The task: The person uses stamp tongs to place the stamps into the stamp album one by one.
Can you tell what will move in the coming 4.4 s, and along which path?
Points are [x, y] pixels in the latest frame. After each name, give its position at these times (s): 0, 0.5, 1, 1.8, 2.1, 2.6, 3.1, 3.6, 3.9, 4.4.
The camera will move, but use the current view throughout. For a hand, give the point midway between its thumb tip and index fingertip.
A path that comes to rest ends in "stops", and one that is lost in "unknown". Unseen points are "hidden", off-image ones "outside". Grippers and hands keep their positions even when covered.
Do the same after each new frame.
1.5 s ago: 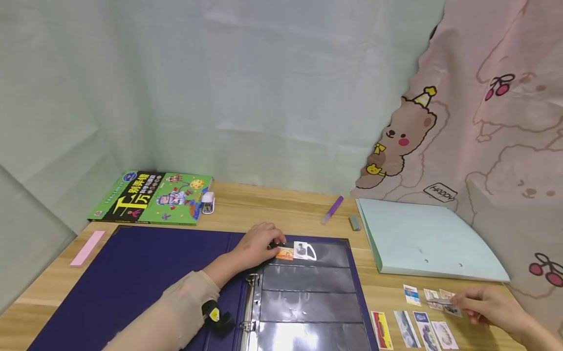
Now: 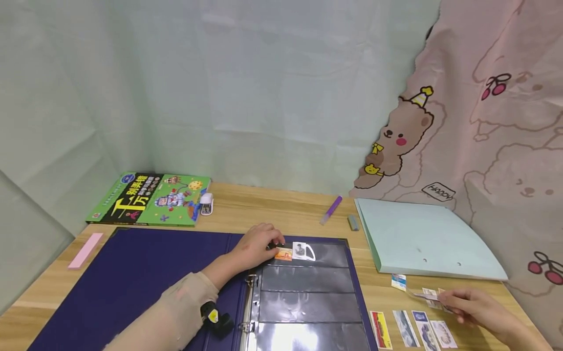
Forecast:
metal stamp tongs: [431, 297] [426, 292] [427, 291] [429, 294] [426, 286] [407, 268] [400, 267] [366, 244] [357, 235] [348, 235]
blue and white stamp: [398, 282] [395, 278] [396, 278] [395, 280] [391, 271] [374, 256] [366, 255] [338, 235] [329, 227] [321, 230]
right hand: [433, 302] [429, 297] [430, 296] [435, 299] [431, 291] [409, 273] [399, 270] [366, 245] [355, 237] [347, 236]

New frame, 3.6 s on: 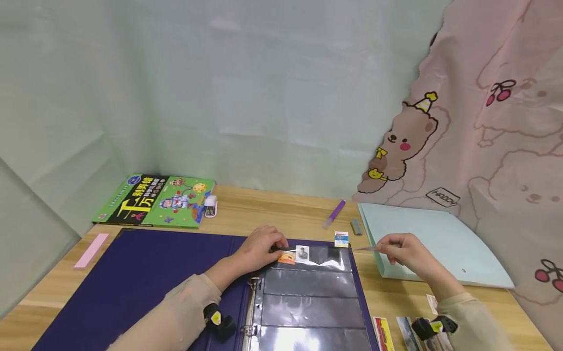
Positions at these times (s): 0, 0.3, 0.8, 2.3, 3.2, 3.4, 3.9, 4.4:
metal stamp tongs: [369, 249] [360, 239] [352, 239] [342, 240] [339, 245] [340, 238] [339, 230] [331, 235]
blue and white stamp: [341, 239] [333, 231] [324, 233] [317, 246] [318, 249] stops
right hand: [369, 249] [359, 241] [350, 240] [341, 237] [337, 240] [337, 236] [335, 230] [328, 235]

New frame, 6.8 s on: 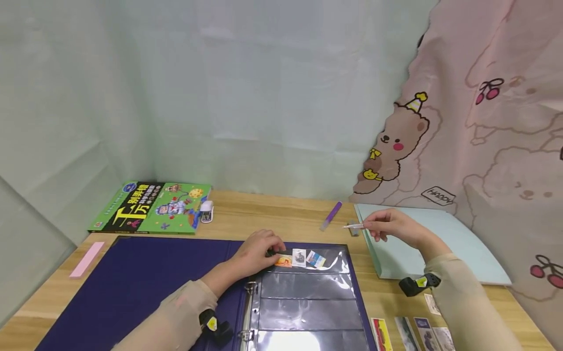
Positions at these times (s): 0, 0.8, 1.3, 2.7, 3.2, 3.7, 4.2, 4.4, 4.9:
metal stamp tongs: [356, 226] [399, 245] [423, 269] [462, 305] [472, 315] [475, 321] [470, 321] [469, 320] [466, 317]
right hand: [357, 228] [402, 248] [429, 273] [464, 309] [476, 317] [480, 324] [475, 326] [472, 325] [471, 319]

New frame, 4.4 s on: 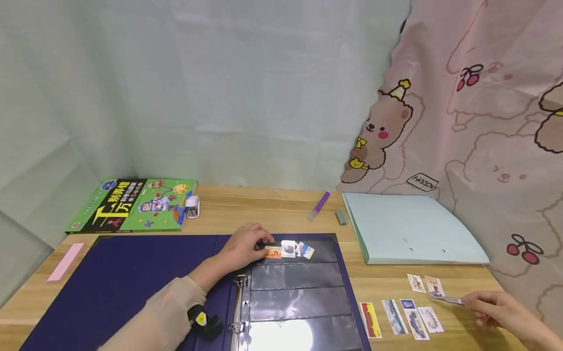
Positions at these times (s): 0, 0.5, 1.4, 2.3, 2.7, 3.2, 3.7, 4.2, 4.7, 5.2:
metal stamp tongs: [451, 300] [449, 298] [449, 296] [448, 294] [448, 293] [449, 283] [430, 255] [403, 237] [379, 221] [356, 212]
cream stamp with reddish picture: [416, 283] [415, 282] [414, 282] [413, 280] [411, 278] [412, 270] [392, 247] [368, 233] [349, 221] [327, 215]
right hand: [454, 305] [453, 300] [454, 297] [453, 296] [452, 295] [455, 286] [434, 258] [404, 237] [382, 221] [355, 211]

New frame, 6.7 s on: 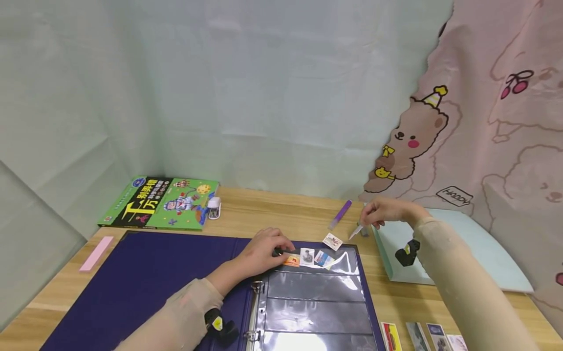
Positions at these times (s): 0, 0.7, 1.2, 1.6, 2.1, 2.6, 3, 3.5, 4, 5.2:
cream stamp with reddish picture: [333, 242] [330, 239] [333, 244] [334, 250] [337, 252] stops
right hand: [354, 225] [352, 222] [353, 224] [352, 225] [351, 228] [353, 229] [352, 225] [345, 229] stops

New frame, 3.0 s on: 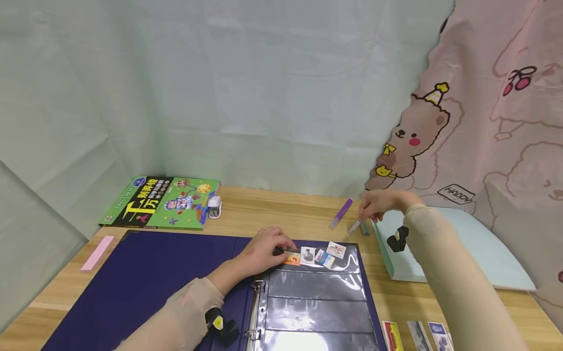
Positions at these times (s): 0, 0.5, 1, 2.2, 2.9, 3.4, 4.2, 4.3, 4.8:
metal stamp tongs: [355, 225] [348, 230] [348, 232] [347, 231] [353, 234] [356, 233] [359, 226] [360, 225] [376, 222]
right hand: [353, 224] [345, 228] [344, 228] [344, 228] [351, 230] [354, 229] [355, 223] [356, 222] [378, 222]

